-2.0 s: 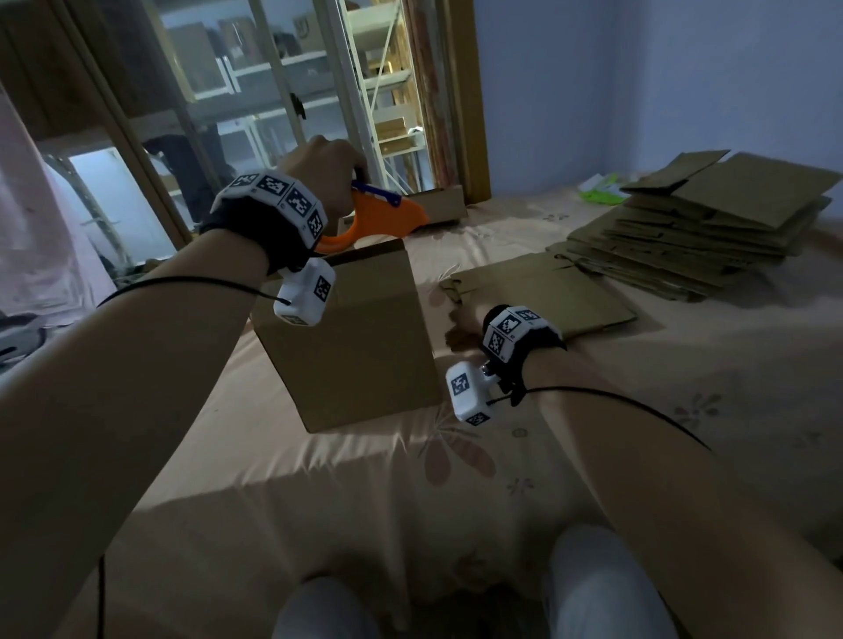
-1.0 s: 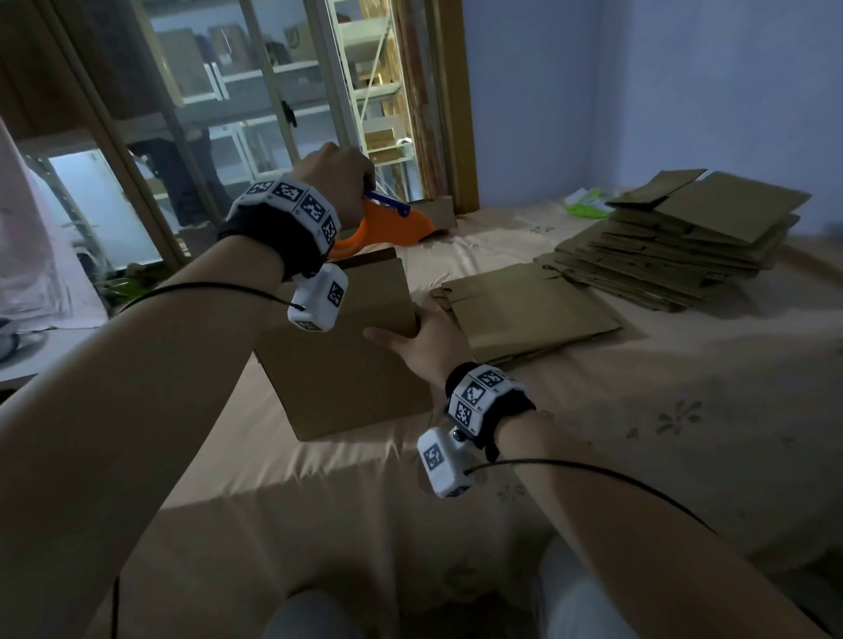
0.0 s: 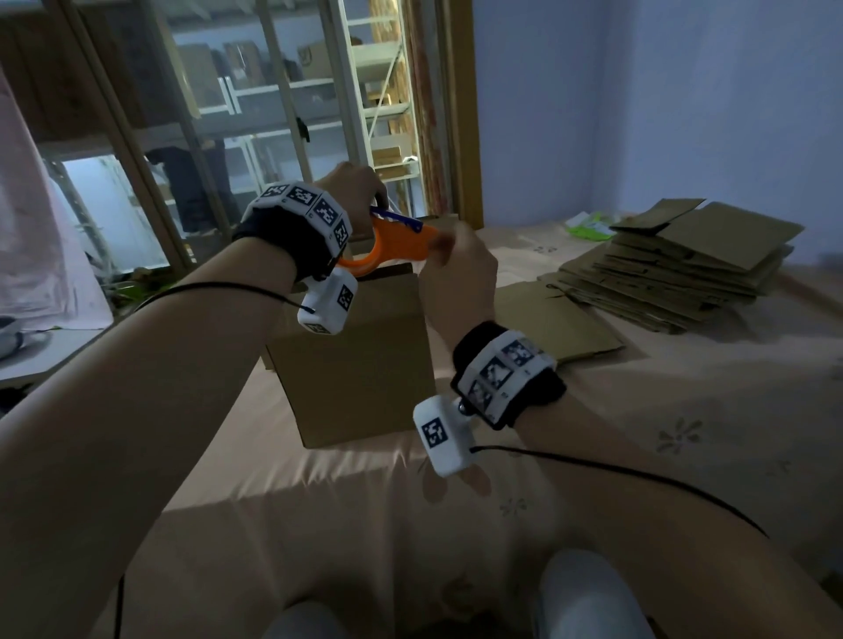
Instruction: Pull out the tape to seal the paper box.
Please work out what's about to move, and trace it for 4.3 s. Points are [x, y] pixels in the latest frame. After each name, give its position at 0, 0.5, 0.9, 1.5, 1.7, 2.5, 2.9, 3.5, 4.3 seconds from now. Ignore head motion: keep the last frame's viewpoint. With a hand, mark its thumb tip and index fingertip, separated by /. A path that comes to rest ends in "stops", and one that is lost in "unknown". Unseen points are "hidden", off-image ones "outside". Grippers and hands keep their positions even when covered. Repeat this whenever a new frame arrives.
orange tape dispenser: [390, 241] [395, 243] [393, 242] [383, 244] [371, 246] [346, 275] [346, 278] [340, 274] [280, 291]
notched brown cardboard box: [358, 361] [355, 368] [355, 368] [354, 370] [352, 370] stops
left hand: [371, 212]/[381, 210] [372, 213]/[382, 208] [370, 214]/[381, 209] [363, 215]/[370, 210] [348, 222]/[358, 217] [313, 258]/[334, 244] [313, 257]/[334, 241] [310, 265]/[323, 244] [237, 271]/[255, 256]
right hand: [440, 239]/[434, 240] [374, 313]/[377, 306] [352, 311]/[366, 289] [351, 321]/[379, 316] [350, 317]/[381, 322] [350, 309]/[398, 286] [351, 311]/[392, 308] [354, 310]/[395, 293] [352, 309]/[380, 294]

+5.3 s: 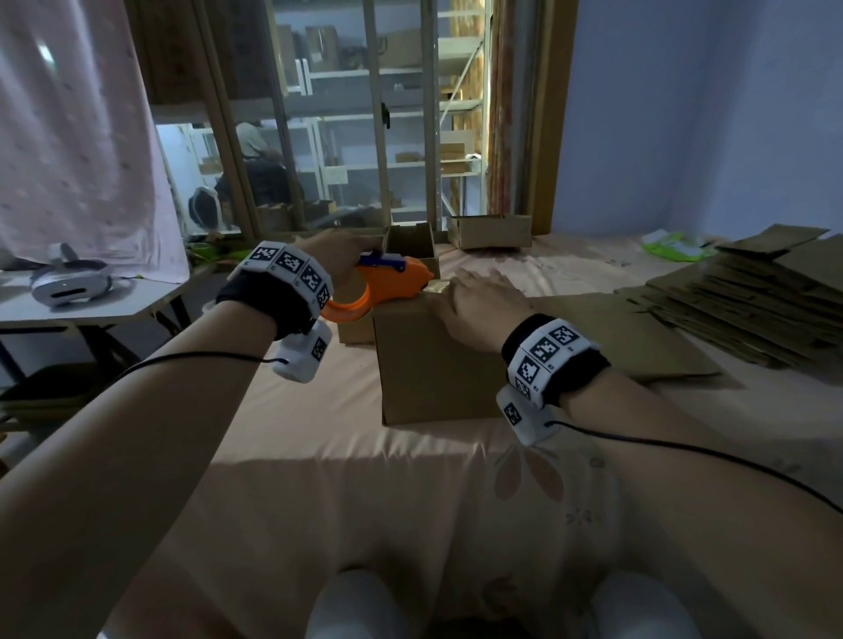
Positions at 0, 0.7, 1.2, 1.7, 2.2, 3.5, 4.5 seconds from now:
orange tape dispenser: [379, 282] [379, 285] [373, 285] [334, 301] [331, 316] [334, 320] [328, 332]
left hand: [354, 260]/[379, 251] [357, 255]/[376, 250] [343, 259]/[371, 245] [309, 297]/[325, 281] [308, 322]/[329, 295] [314, 329]/[331, 304] [323, 325]/[346, 303]
right hand: [426, 294]/[455, 278] [420, 347]/[436, 299] [421, 340]/[438, 294] [422, 333]/[436, 278] [371, 333]/[387, 280] [400, 352]/[391, 279] [399, 348]/[383, 281]

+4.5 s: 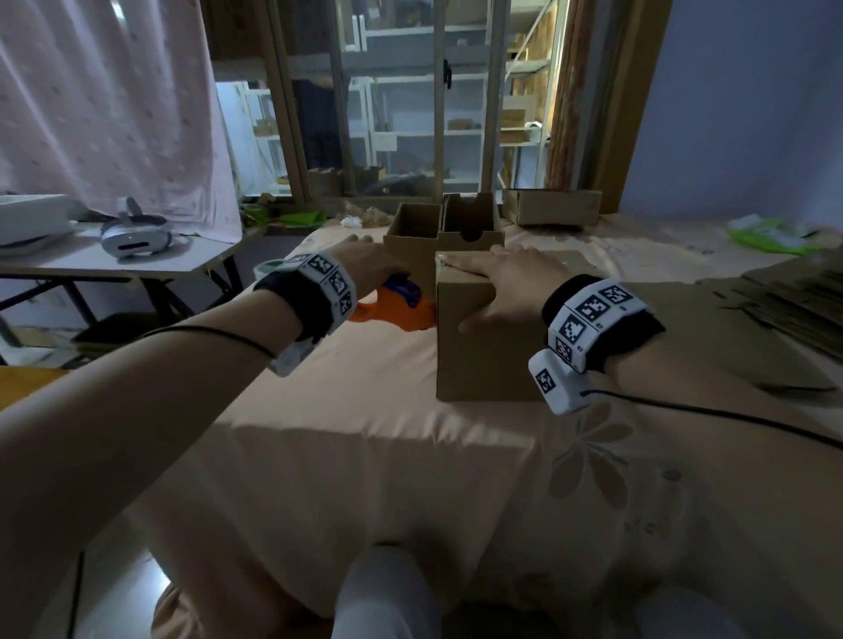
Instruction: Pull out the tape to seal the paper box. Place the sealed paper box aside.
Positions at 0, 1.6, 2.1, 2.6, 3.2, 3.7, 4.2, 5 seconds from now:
orange tape dispenser: [396, 306] [417, 339] stops
notched brown cardboard box: [502, 331] [511, 328] [518, 327] [515, 327] [514, 324] [512, 325] [510, 327] [526, 275]
left hand: [377, 296]/[402, 275] [455, 202]/[458, 228] [461, 259]/[465, 279] [468, 256]/[469, 276] [470, 258]/[467, 279] [455, 255]/[455, 275] [456, 258]/[456, 278] [439, 240]/[433, 245]
right hand: [459, 328]/[445, 253] [566, 198]/[566, 196] [577, 255]/[563, 272] [562, 240]/[578, 241] [559, 246]/[559, 250] [556, 252]/[555, 250] [557, 254]/[560, 248] [610, 250]/[605, 243]

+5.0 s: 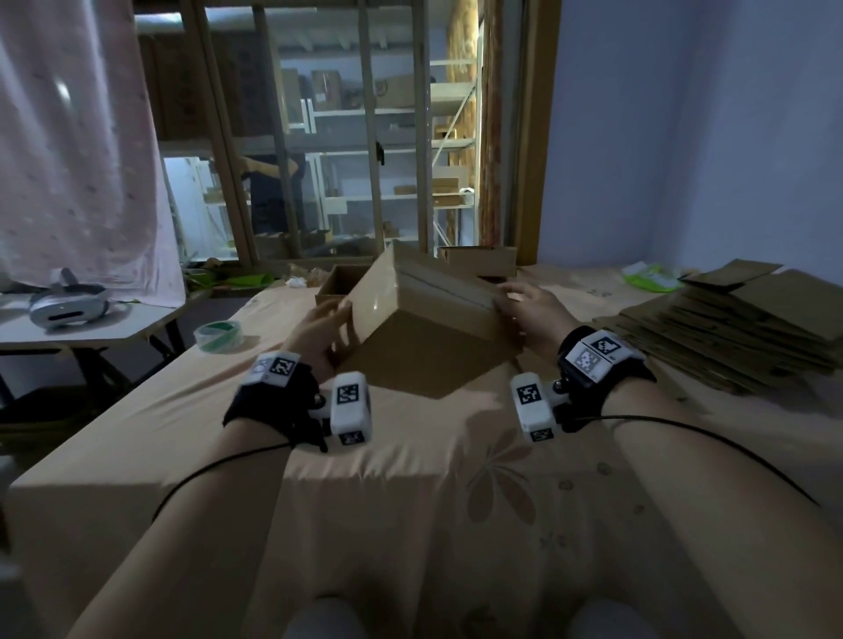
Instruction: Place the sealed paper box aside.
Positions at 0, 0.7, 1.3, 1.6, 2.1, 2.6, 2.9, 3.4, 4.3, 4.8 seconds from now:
notched brown cardboard box: [428, 323] [460, 349] [489, 319] [456, 315] [446, 315] [461, 315] [484, 321] [506, 364] [499, 398] [503, 398]
notched brown cardboard box: [392, 284] [392, 284] [392, 284] [392, 284] [392, 284] [405, 314] [420, 321] [426, 370] [423, 399] [423, 399]
plain open cardboard box: [337, 287] [337, 287] [337, 287] [337, 287] [346, 297] [358, 300] [363, 317] [350, 391] [352, 408] [347, 402]
left hand: [353, 298]/[352, 302] [436, 283]/[442, 258] [310, 299]/[314, 296] [312, 295]/[311, 294] [320, 280]/[325, 301] [341, 286]/[346, 301] [345, 285]/[347, 301] [330, 324]/[334, 339] [307, 347]/[312, 371] [296, 348]/[280, 343]
right hand: [491, 299]/[489, 294] [444, 332]/[449, 279] [502, 288]/[518, 265] [471, 300]/[485, 287] [470, 275]/[473, 288] [482, 264]/[481, 283] [511, 264]/[502, 287] [537, 295]/[529, 313] [540, 343]/[538, 365] [560, 336]/[594, 335]

